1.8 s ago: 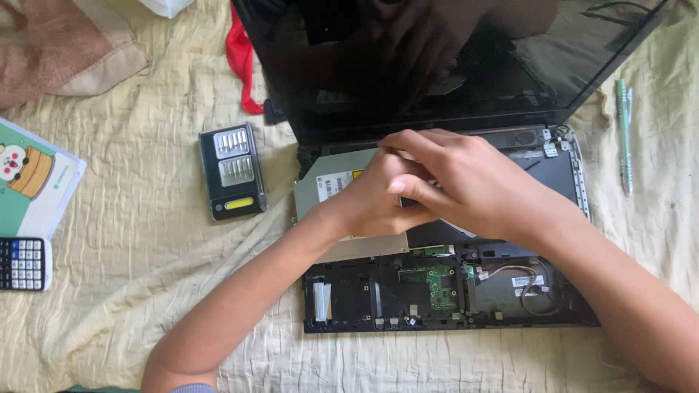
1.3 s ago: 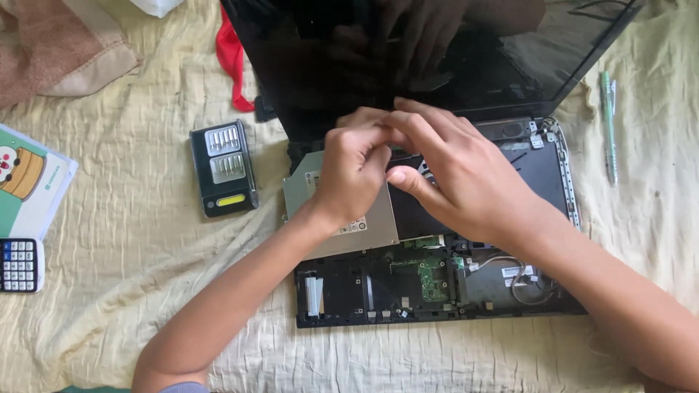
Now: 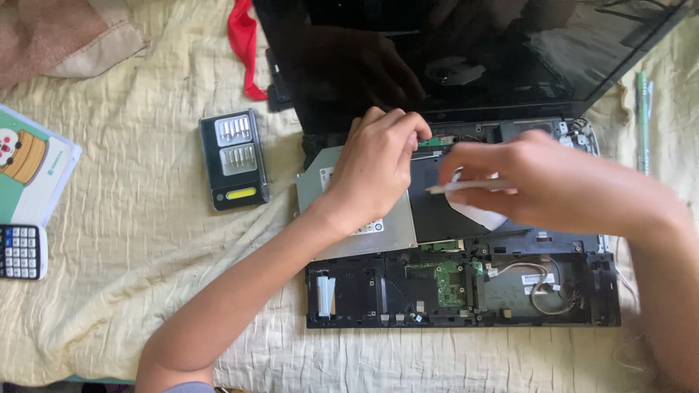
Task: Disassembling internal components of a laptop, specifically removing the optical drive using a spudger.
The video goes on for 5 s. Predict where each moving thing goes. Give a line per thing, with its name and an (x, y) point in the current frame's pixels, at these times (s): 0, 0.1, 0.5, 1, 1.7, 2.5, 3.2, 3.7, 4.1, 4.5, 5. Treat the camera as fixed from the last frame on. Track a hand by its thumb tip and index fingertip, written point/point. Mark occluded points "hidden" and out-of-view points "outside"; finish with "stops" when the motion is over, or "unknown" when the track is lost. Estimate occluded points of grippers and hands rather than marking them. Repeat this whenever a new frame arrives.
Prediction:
white pen-shaped screwdriver: (476, 186) (498, 173) (520, 152) (516, 135) (510, 135) (510, 136) (524, 135) (516, 139) (508, 140) (510, 140) (514, 136)
left hand: (406, 139)/(423, 141) (408, 140)/(423, 141) (417, 137)/(423, 144) (416, 138)/(422, 142) (414, 140)/(421, 143) (435, 170)/(459, 155) (450, 189)/(470, 169) (461, 185)/(476, 169) stops
right hand: (459, 201)/(444, 191) (485, 192)/(468, 174) (513, 166)/(497, 162) (508, 151)/(495, 145) (502, 151)/(490, 145) (503, 153)/(490, 148) (510, 155)/(508, 149) (513, 150)/(504, 159) (501, 157)/(495, 158) (506, 155)/(500, 157) (506, 152)/(503, 153)

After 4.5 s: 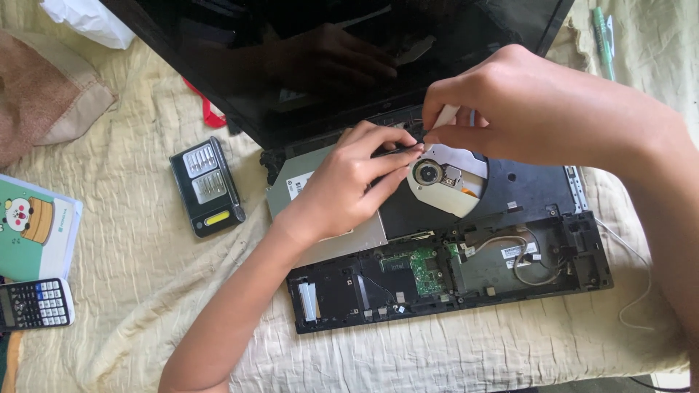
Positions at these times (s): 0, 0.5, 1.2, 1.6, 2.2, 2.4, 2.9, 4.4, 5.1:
white pen-shaped screwdriver: (443, 119) (446, 114) hidden hidden hidden hidden (418, 138) hidden hidden
left hand: (407, 170)/(423, 152) (406, 169)/(423, 151) (408, 169)/(420, 158) (407, 167)/(415, 163) (418, 169)/(410, 148) (424, 152)/(419, 143) (429, 152)/(422, 151) (417, 151)/(416, 143) (409, 151)/(422, 139)
right hand: (442, 134)/(439, 138) (441, 131)/(440, 133) (407, 140)/(475, 142) (410, 124)/(457, 154) (373, 126)/(463, 147) (390, 115)/(460, 141) (428, 135)/(425, 136) (375, 134)/(450, 142) (435, 138)/(434, 158)

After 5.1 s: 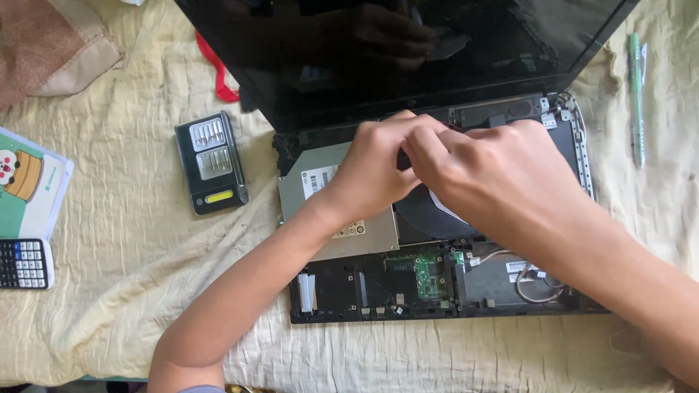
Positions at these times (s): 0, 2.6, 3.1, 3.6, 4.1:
left hand: (428, 154)/(445, 144) (454, 123)/(454, 124) (428, 124)/(459, 135) (443, 119)/(455, 132) (448, 130)/(458, 138)

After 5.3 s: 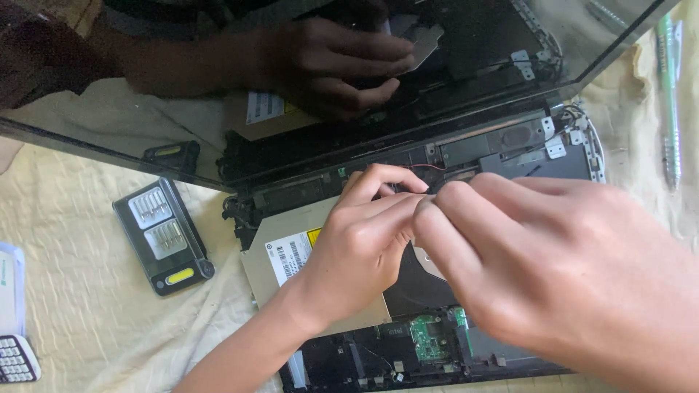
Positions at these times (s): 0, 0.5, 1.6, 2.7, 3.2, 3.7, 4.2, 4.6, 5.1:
white pen-shaped screwdriver: hidden hidden hidden hidden (452, 219) (448, 218) (444, 218) (449, 204) (455, 185)
left hand: (422, 210)/(428, 220) (417, 212)/(434, 218) (421, 216)/(450, 209) (398, 217)/(440, 208) (392, 218)/(435, 218) (401, 218)/(437, 208) (400, 217)/(437, 215) (400, 215)/(436, 212) (435, 224)/(433, 213)
right hand: (459, 209)/(481, 255) (453, 219)/(464, 265) (466, 237)/(484, 275) (426, 208)/(503, 267) (393, 220)/(515, 266) (463, 219)/(485, 251) (417, 228)/(514, 252) (456, 231)/(480, 254) (434, 180)/(516, 191)

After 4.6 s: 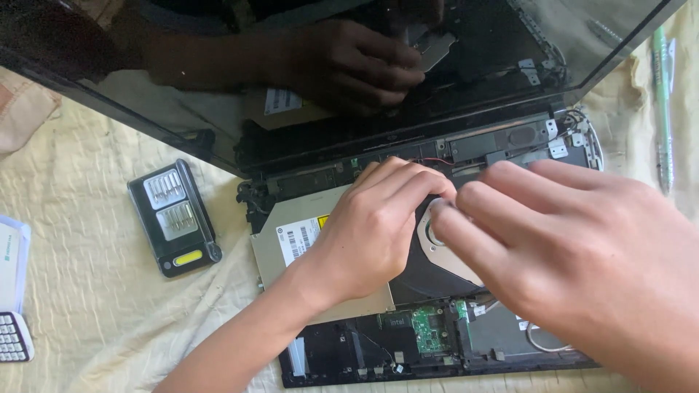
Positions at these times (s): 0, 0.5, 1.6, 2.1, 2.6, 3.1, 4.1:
white pen-shaped screwdriver: (459, 192) (466, 173) (524, 116) (483, 152) (496, 144) (498, 171) (476, 174)
left hand: (411, 202)/(446, 200) (446, 208)/(443, 201) (441, 207)/(426, 217) (443, 204)/(443, 197) (442, 201)/(438, 202) (436, 199)/(435, 202) (437, 203)/(437, 199)
right hand: (466, 213)/(487, 236) (447, 166)/(522, 180) (510, 131)/(508, 113) (496, 162)/(459, 143) (482, 173)/(461, 153) (482, 198)/(472, 190) (454, 198)/(449, 193)

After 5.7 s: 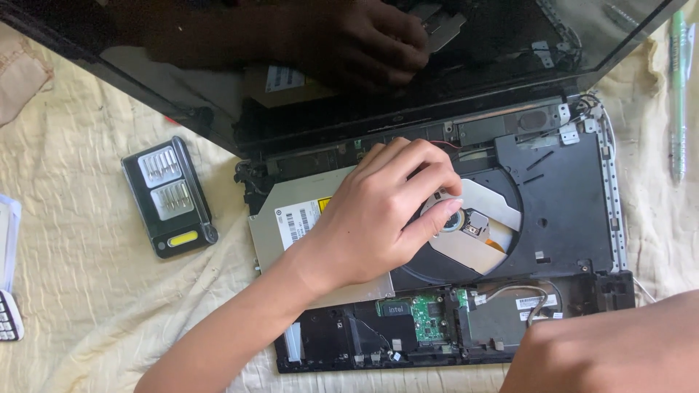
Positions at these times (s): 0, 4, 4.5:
left hand: (455, 200)/(448, 197) (427, 206)/(463, 193) (447, 197)/(461, 194)

